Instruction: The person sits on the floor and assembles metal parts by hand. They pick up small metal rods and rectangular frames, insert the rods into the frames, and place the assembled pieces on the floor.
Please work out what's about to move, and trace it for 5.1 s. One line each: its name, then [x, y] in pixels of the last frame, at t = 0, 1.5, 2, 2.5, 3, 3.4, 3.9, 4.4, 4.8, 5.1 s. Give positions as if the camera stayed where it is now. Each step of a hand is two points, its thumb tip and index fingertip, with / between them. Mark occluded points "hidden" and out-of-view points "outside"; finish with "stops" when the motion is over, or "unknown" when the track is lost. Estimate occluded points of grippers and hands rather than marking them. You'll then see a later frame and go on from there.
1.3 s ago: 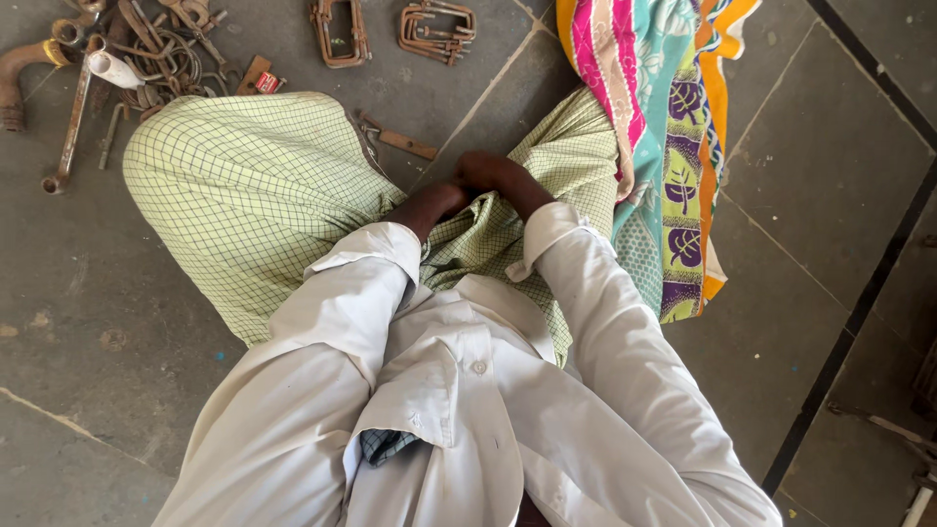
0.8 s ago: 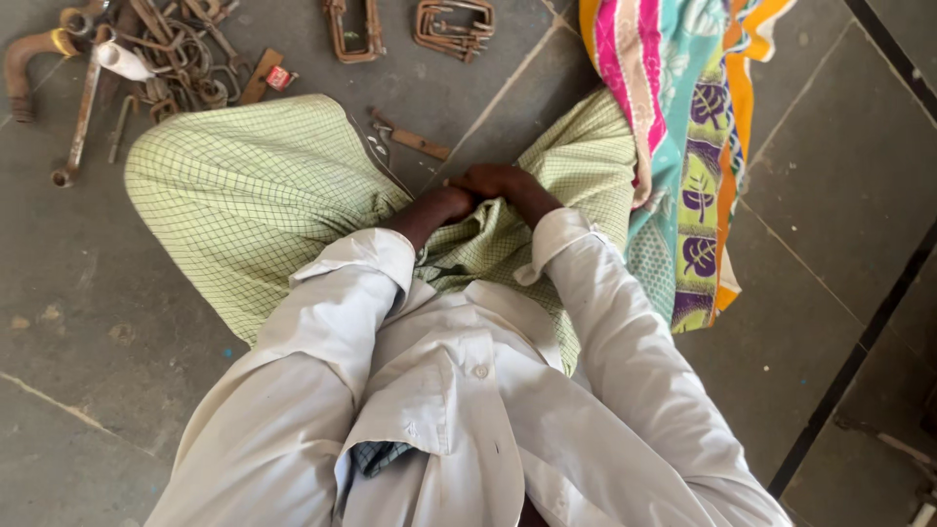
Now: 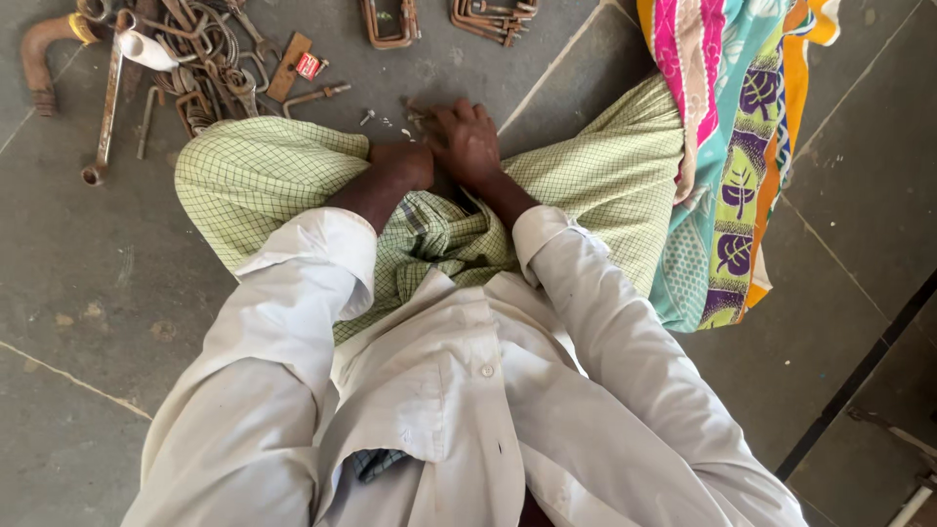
rusty flat metal plate with a hole: hidden [450, 125] [423, 101] [423, 94] [439, 76] [432, 72] [425, 69] [417, 45] [410, 47] [401, 38]
rusty flat metal plate with a hole: [288, 66] hidden hidden [360, 42] [401, 42] [388, 25] [378, 14] [367, 1] outside outside
left hand: [423, 180]/[421, 169] [331, 63]/[330, 56] [309, 71]/[298, 55] [381, 38]/[382, 23] [419, 47]/[421, 39] [407, 29]/[406, 26] [410, 32]/[409, 27] [398, 20]/[411, 23] [386, 27]/[403, 12] [376, 20]/outside
right hand: [435, 144]/[435, 112] [450, 130]/[461, 129] [428, 97]/[425, 99] [431, 90]/[427, 91] [448, 71]/[441, 76] [452, 69]/[437, 69] [437, 63]/[430, 76] [433, 39]/[427, 48] [428, 40]/[427, 46] [398, 69]/[419, 44]

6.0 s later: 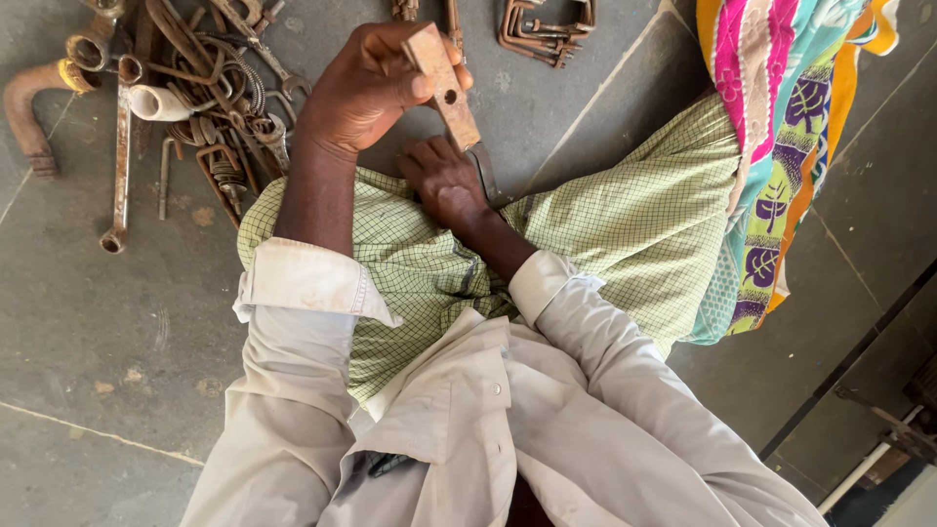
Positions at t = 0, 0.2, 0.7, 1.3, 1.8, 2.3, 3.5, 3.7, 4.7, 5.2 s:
rusty flat metal plate with a hole: [445, 92] [444, 97] [451, 99] [481, 107] [487, 90] [482, 108] [487, 105] [479, 104] outside outside
small gray bolt: hidden hidden [508, 132] hidden hidden [483, 110] hidden hidden hidden hidden
left hand: [426, 94]/[445, 53] [419, 100]/[438, 62] [438, 109]/[448, 83] [477, 111]/[487, 87] [491, 87]/[484, 78] [472, 80]/[470, 72] [484, 89]/[476, 68] [478, 75]/[474, 63] outside outside
right hand: [416, 178]/[401, 157] [433, 169]/[421, 155] [510, 137]/[510, 125] [487, 130]/[495, 120] [479, 131]/[496, 97] [497, 123]/[487, 105] [484, 132]/[496, 99] [478, 130]/[490, 96] [509, 110]/[516, 101] [510, 106]/[515, 102]

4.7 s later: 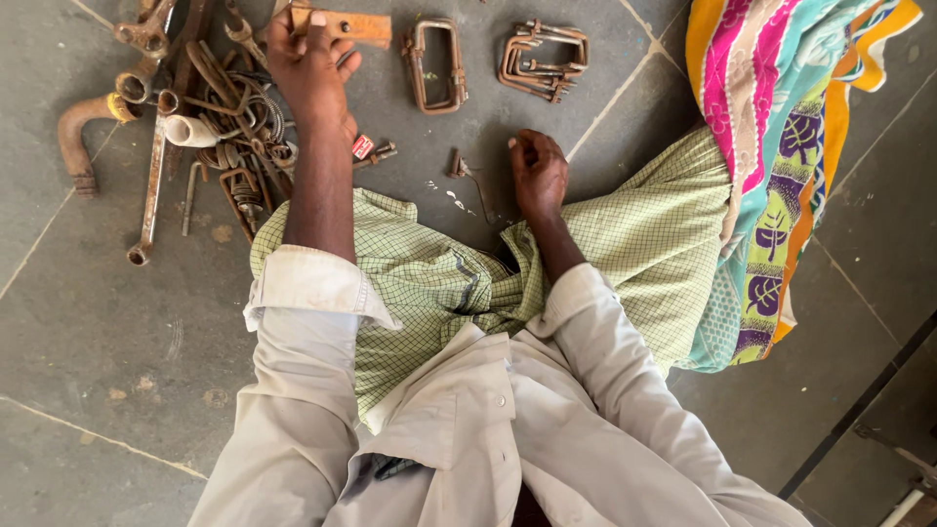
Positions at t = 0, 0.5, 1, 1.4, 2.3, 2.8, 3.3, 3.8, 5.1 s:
rusty flat metal plate with a hole: [346, 26] [362, 36] [360, 28] [361, 19] [354, 14] [353, 10] outside outside outside
left hand: [322, 20]/[316, 15] [352, 11]/outside [345, 35]/[326, 25] [376, 58]/[350, 32] [362, 34]/[335, 30] [356, 36]/[341, 32] [361, 12]/outside [279, 5]/outside outside

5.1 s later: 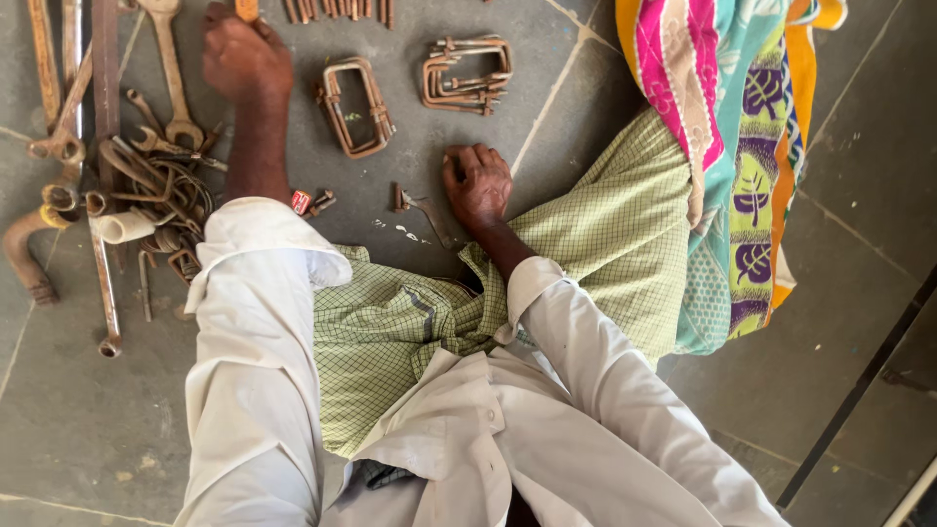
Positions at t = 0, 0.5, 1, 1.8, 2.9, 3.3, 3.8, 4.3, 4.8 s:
rusty flat metal plate with a hole: [246, 9] [252, 60] [269, 55] [245, 28] [269, 57] [317, 107] [404, 184] [416, 180] [428, 176]
rusty flat metal plate with a hole: hidden [255, 68] [255, 68] [255, 68] [293, 99] [305, 109] [415, 177] [429, 173] hidden
left hand: [259, 22]/[226, 9] [238, 79]/[226, 74] [284, 85]/[245, 79] [253, 65]/[236, 66] [271, 83]/[257, 82] [314, 148]/[315, 142] [398, 220]/[400, 214] [417, 216]/[404, 206] [409, 193]/[395, 164]
right hand: [449, 160]/[452, 153] [452, 160]/[455, 153] [452, 163]/[454, 156] [451, 163]/[454, 157] [451, 162]/[454, 155] [450, 160]/[454, 154] [428, 189]/[408, 178] [437, 193]/[428, 192] [439, 196]/[435, 180]

